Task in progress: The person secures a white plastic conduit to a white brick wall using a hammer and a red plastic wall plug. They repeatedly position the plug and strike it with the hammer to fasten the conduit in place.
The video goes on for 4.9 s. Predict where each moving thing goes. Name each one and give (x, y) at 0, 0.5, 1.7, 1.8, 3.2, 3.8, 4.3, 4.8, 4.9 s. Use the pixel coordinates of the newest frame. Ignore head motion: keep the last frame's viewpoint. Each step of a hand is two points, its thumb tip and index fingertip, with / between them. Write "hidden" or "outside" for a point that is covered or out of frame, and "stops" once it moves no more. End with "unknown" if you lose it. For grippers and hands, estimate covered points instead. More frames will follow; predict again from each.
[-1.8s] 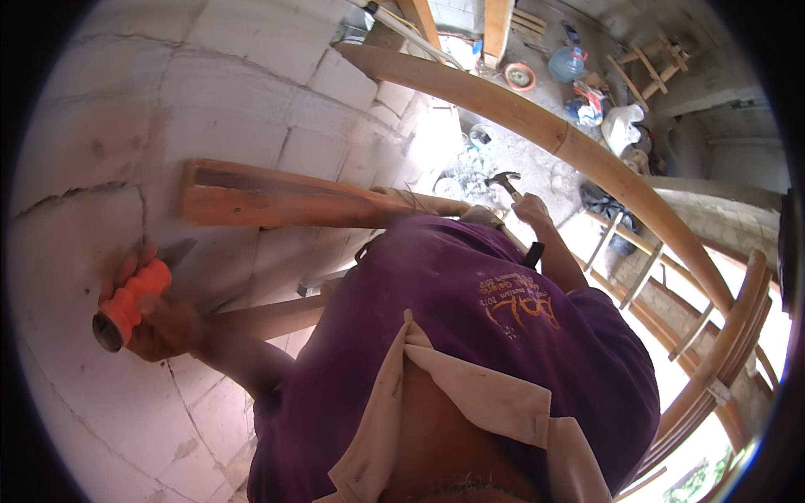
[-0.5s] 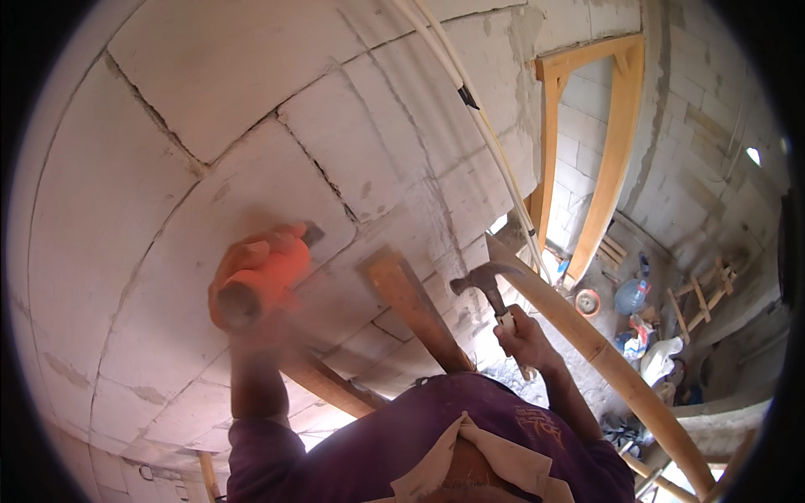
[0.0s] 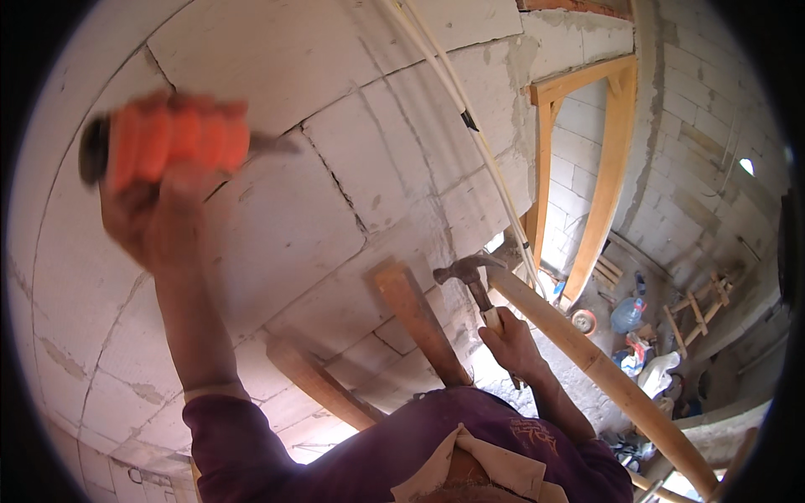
chisel with orange grip: (182, 143) (324, 23) (370, 20) (366, 19) (331, 23) (343, 11) (368, 12) (376, 15) (382, 13)
claw hammer: (484, 303) (485, 295) (527, 85) (536, 79) (641, 166) (591, 147) (663, 103) (545, 71) (602, 53)
left hand: (194, 162)/(166, 96) (336, 19)/outside (373, 53)/(375, 11) (372, 53)/(374, 12) outside (370, 19)/(352, 13) (378, 35)/(375, 2) (396, 36)/outside (402, 39)/outside
right hand: (479, 327)/(490, 324) (483, 315)/(478, 314) (532, 154)/(564, 115) (520, 150)/(553, 112) (628, 215)/(593, 203) (578, 193)/(558, 191) (625, 161)/(595, 134) (555, 134)/(552, 132) (578, 112)/(569, 117)

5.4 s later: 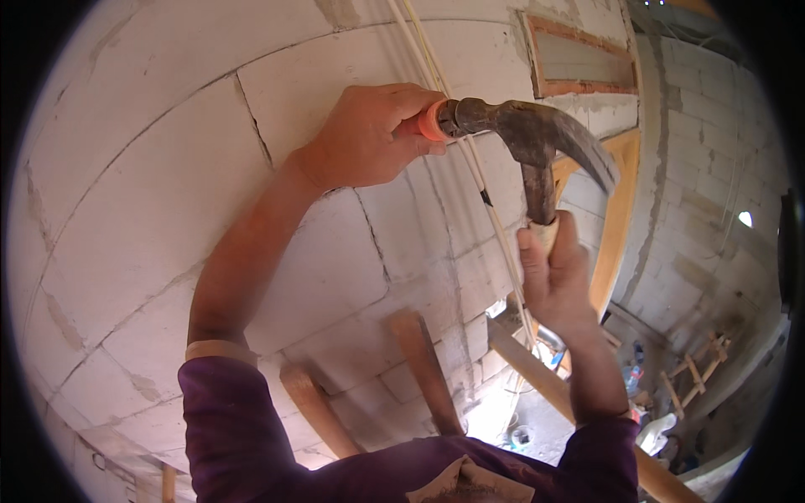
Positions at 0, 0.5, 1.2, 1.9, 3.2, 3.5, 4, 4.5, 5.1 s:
chisel with orange grip: (430, 122) (385, 64) (405, 61) (411, 69) (342, 38) (380, 49) (393, 55) (399, 67) (390, 63)
claw hammer: (540, 191) (630, 239) (587, 242) (611, 188) (581, 192) (596, 200) (579, 181) (614, 104) (584, 113)
left hand: (438, 143)/(449, 108) (392, 39)/(387, 27) (416, 87)/(415, 63) (409, 94)/(412, 60) (334, 23)/(336, 4) (381, 63)/(381, 31) (388, 76)/(393, 41) (406, 87)/(404, 73) (407, 55)/(403, 41)
right hand: (527, 233)/(535, 224) (604, 271)/(590, 265) (567, 277)/(554, 282) (584, 238)/(574, 234) (555, 237)/(550, 239) (573, 240)/(564, 242) (558, 228)/(555, 229) (562, 145)/(551, 147) (555, 164)/(557, 164)

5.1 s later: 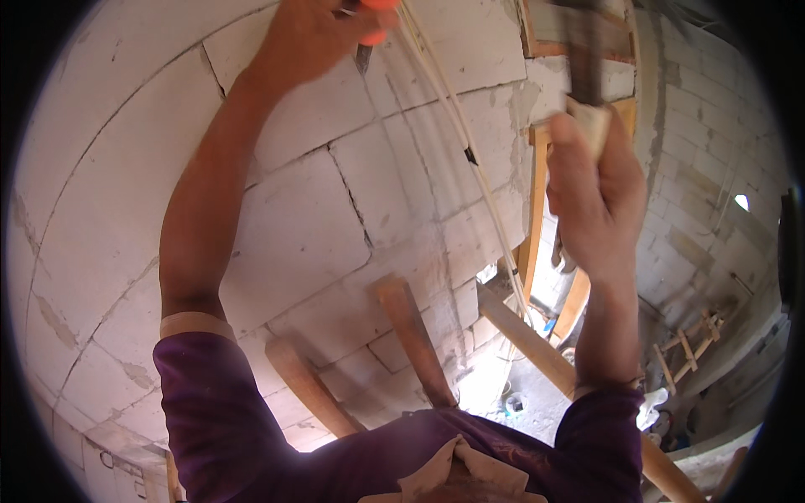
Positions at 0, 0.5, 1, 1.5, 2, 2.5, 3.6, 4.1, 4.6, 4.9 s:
chisel with orange grip: (375, 20) (361, 9) (370, 5) (389, 11) (399, 14) outside (364, 21) (390, 2) outside outside
claw hammer: (585, 69) (629, 146) (597, 115) (624, 40) (536, 65) (667, 150) (646, 23) (531, 36) (639, 124) (625, 127)
left hand: (393, 11)/outside outside (387, 11)/(384, 5) (400, 21)/(399, 2) (413, 40)/(411, 10) outside (379, 2)/outside (397, 18)/outside outside outside
right hand: (552, 120)/(555, 122) (594, 195)/(581, 183) (567, 166)/(561, 160) (589, 67)/(565, 65) (510, 113)/(517, 118) (630, 188)/(611, 195) (584, 36)/(565, 28) (507, 84)/(521, 87) (606, 164)/(595, 172) (592, 167)/(583, 170)

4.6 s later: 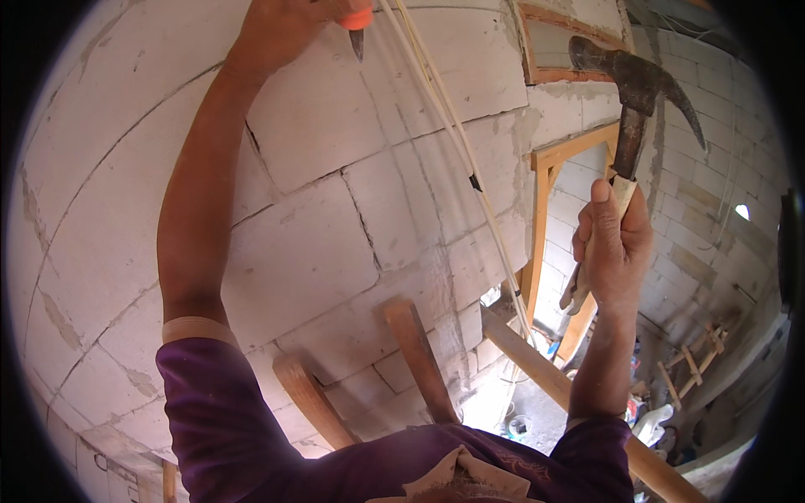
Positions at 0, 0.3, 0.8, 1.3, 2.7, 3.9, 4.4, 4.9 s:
chisel with orange grip: (355, 18) (364, 21) (359, 29) (372, 38) outside (364, 32) (373, 33) (344, 10)
claw hammer: (629, 145) (615, 149) (572, 135) (633, 65) (653, 154) (515, 30) (610, 36) (631, 106)
left hand: outside (371, 16)/(376, 3) (368, 14)/(371, 0) (389, 31)/(386, 17) outside (381, 15)/(378, 5) (396, 21)/(395, 10) outside
right hand: (598, 185)/(588, 193) (585, 188)/(577, 192) (542, 182)/(540, 185) (574, 106)/(563, 111) (614, 195)/(600, 191) (487, 69)/(506, 82) (520, 55)/(526, 66) (584, 144)/(585, 157)

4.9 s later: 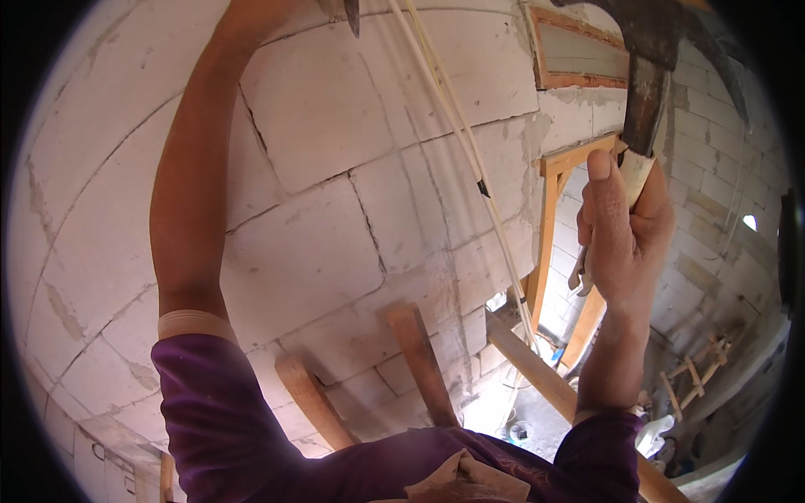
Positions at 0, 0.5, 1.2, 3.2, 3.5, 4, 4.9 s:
chisel with orange grip: (352, 10) (365, 11) (374, 20) (356, 8) (354, 20) (357, 25) (342, 6)
claw hammer: (643, 116) (627, 124) (636, 18) (574, 60) (518, 19) (500, 26) (603, 75)
left hand: outside outside (386, 7)/outside outside outside outside outside
right hand: (595, 153)/(595, 166) (576, 172)/(578, 170) (548, 33)/(541, 52) (576, 95)/(551, 132) (497, 27)/(512, 54) (525, 2)/(523, 64) (591, 111)/(576, 151)

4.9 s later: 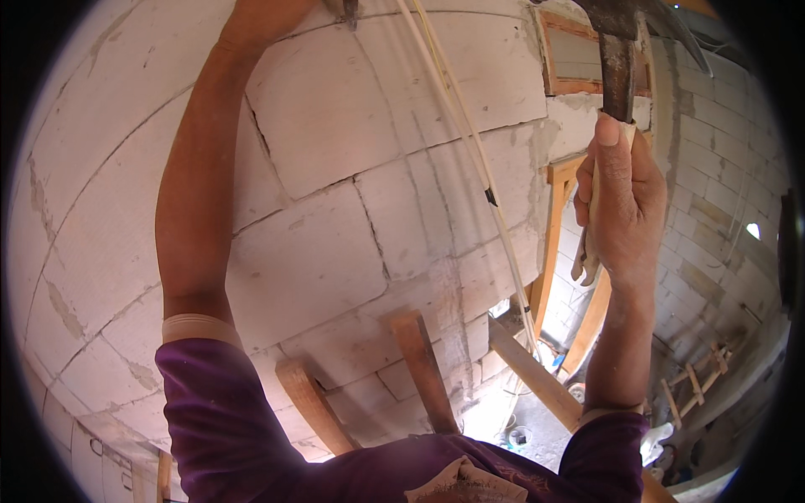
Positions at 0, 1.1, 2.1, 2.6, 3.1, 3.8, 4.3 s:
chisel with orange grip: (350, 6) (355, 11) outside (347, 1) (354, 17) (345, 2) outside
claw hammer: (618, 86) (539, 12) (667, 85) (650, 22) (604, 5) (645, 43) (633, 58)
right hand: (605, 123)/(587, 163) (525, 6)/(524, 32) (649, 127)/(612, 156) (631, 42)/(602, 87) outside/(553, 35) (626, 59)/(609, 113) (612, 90)/(596, 133)

